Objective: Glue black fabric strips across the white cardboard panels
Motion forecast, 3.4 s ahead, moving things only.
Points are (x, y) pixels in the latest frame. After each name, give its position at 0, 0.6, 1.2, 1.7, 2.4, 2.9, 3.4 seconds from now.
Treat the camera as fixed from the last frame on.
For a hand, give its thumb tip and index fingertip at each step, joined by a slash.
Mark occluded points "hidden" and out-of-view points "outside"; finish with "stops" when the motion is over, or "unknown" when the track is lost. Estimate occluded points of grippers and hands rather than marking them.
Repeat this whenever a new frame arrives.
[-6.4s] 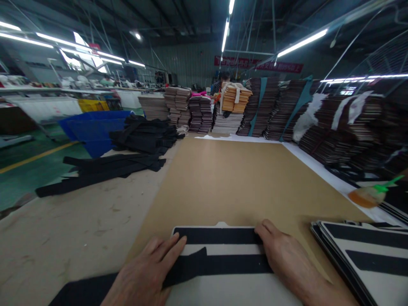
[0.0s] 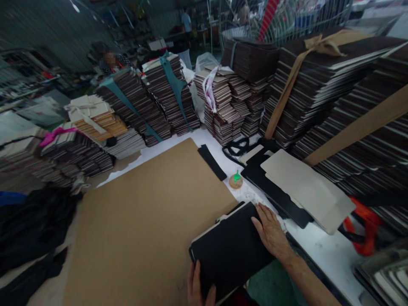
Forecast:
right hand: (253, 220)/(255, 206) (251, 219)/(253, 205) (252, 213)/(253, 204) (251, 210)/(252, 203) (251, 207)/(253, 205) (247, 217)/(250, 211) (253, 230)/(252, 217)

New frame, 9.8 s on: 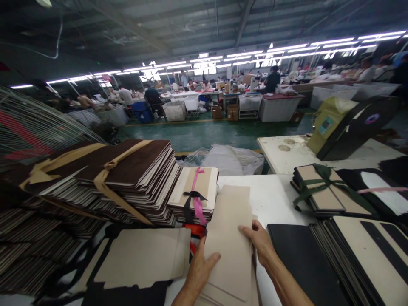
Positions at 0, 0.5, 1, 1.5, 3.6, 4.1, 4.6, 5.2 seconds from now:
left hand: (216, 254)/(207, 236) (218, 257)/(208, 237) (221, 262)/(211, 237) (222, 265)/(212, 237) unknown
right hand: (241, 225)/(245, 224) (236, 230)/(237, 222) (241, 236)/(243, 227) (243, 238)/(249, 230) unknown

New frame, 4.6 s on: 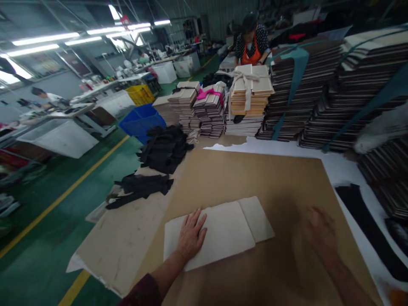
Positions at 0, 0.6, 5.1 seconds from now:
left hand: (203, 230)/(205, 215) (200, 226)/(198, 215) (196, 225)/(197, 213)
right hand: (305, 217)/(305, 207) (244, 237)/(242, 229) (273, 200)/(271, 197)

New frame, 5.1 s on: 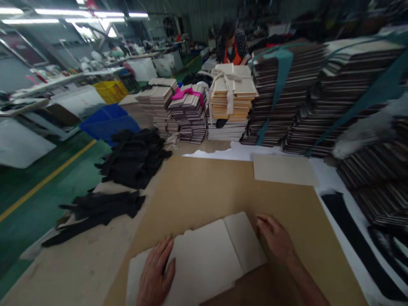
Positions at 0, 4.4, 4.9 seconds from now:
stack of plain white cardboard panels: (198, 262) (227, 233) (227, 233)
single white cardboard panel: (284, 169) (287, 182) (286, 183)
right hand: (261, 220)/(258, 215) (250, 183)/(249, 176) (264, 184)/(261, 176)

